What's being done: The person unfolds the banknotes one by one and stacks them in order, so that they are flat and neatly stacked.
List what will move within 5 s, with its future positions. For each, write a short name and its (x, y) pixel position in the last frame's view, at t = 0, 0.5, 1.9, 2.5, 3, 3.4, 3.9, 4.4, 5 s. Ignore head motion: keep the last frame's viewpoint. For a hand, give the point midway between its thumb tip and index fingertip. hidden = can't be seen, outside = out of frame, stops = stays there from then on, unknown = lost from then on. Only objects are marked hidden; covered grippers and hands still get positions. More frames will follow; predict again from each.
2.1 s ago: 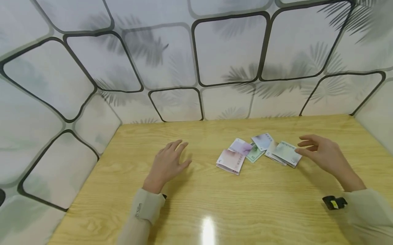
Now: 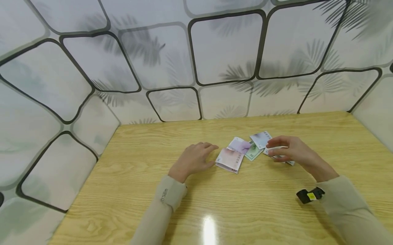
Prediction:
pink 100 banknote: (230, 160) (231, 160) (241, 154) (243, 148) (238, 148) (232, 148) (225, 152) (219, 155) (214, 162)
left hand: (217, 155) (223, 158) (224, 145) (220, 143) (214, 145) (208, 142) (202, 145) (198, 150) (193, 154)
right hand: (267, 147) (265, 147) (250, 154) (259, 148) (257, 148) (255, 148) (248, 152) (241, 155) (235, 158)

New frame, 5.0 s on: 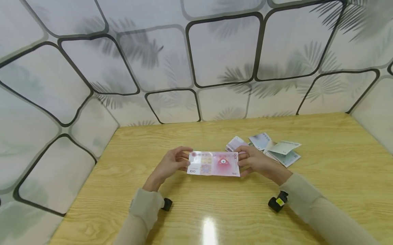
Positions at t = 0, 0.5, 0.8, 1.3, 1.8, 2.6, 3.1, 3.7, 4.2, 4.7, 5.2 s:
pink 100 banknote: (213, 163) (209, 166) (207, 168) (206, 171) (207, 173) (216, 171) stops
left hand: (191, 156) (187, 158) (186, 160) (185, 164) (182, 165) (187, 161) (196, 155) (213, 149) (227, 146) (242, 144) (260, 144)
right hand: (234, 160) (231, 160) (228, 162) (225, 164) (225, 164) (235, 159) (248, 151) (273, 140) (295, 135) (307, 138) (308, 143)

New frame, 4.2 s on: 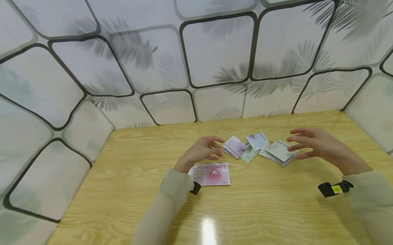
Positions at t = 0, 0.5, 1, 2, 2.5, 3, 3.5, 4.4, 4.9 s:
green 50 banknote: (281, 152) (281, 152) (281, 152) (281, 152) (286, 150) (286, 151) (286, 149) (285, 141) (279, 140)
left hand: (223, 146) (239, 144) (257, 144) (279, 146) (281, 148) (281, 152) (278, 147) (263, 128) (253, 130)
right hand: (290, 134) (303, 136) (303, 142) (300, 143) (297, 141) (298, 141) (296, 142) (296, 146) (297, 141)

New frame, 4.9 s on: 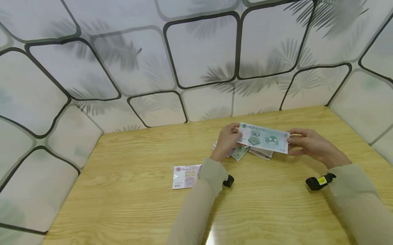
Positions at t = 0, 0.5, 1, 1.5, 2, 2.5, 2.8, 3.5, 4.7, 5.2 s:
green 50 banknote: (263, 138) (255, 134) (250, 136) (245, 136) (238, 139) (230, 142) (225, 144) (214, 147) (200, 161) (197, 168)
left hand: (242, 128) (232, 128) (226, 129) (221, 131) (214, 134) (206, 137) (202, 138) (191, 143) (177, 156) (175, 158)
right hand: (284, 138) (279, 129) (273, 130) (267, 129) (260, 132) (250, 135) (245, 137) (233, 141) (218, 151) (216, 154)

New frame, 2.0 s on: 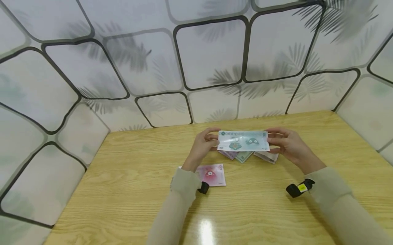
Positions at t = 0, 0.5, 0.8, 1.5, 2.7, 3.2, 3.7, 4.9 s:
green 50 banknote: (244, 141) (234, 144) (229, 146) (216, 149) (201, 162) (199, 169) (199, 170) (195, 177)
left hand: (220, 135) (212, 138) (208, 139) (196, 143) (182, 156) (180, 158) (184, 163) (181, 171)
right hand: (266, 135) (256, 137) (251, 139) (238, 143) (223, 153) (221, 156) (221, 158) (220, 170)

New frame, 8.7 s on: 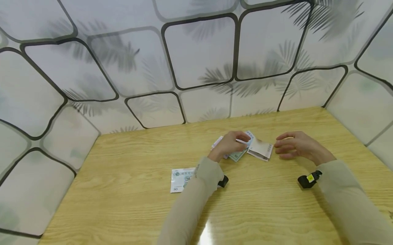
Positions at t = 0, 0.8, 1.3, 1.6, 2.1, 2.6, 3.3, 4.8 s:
brown 20 banknote: (260, 150) (261, 149) (261, 150) (258, 147) (259, 137) (254, 138) (245, 140) (228, 144)
left hand: (248, 143) (255, 147) (255, 144) (252, 134) (243, 130) (234, 130) (227, 133) (211, 138)
right hand: (275, 141) (272, 140) (272, 141) (272, 142) (272, 139) (269, 138) (261, 135) (243, 140)

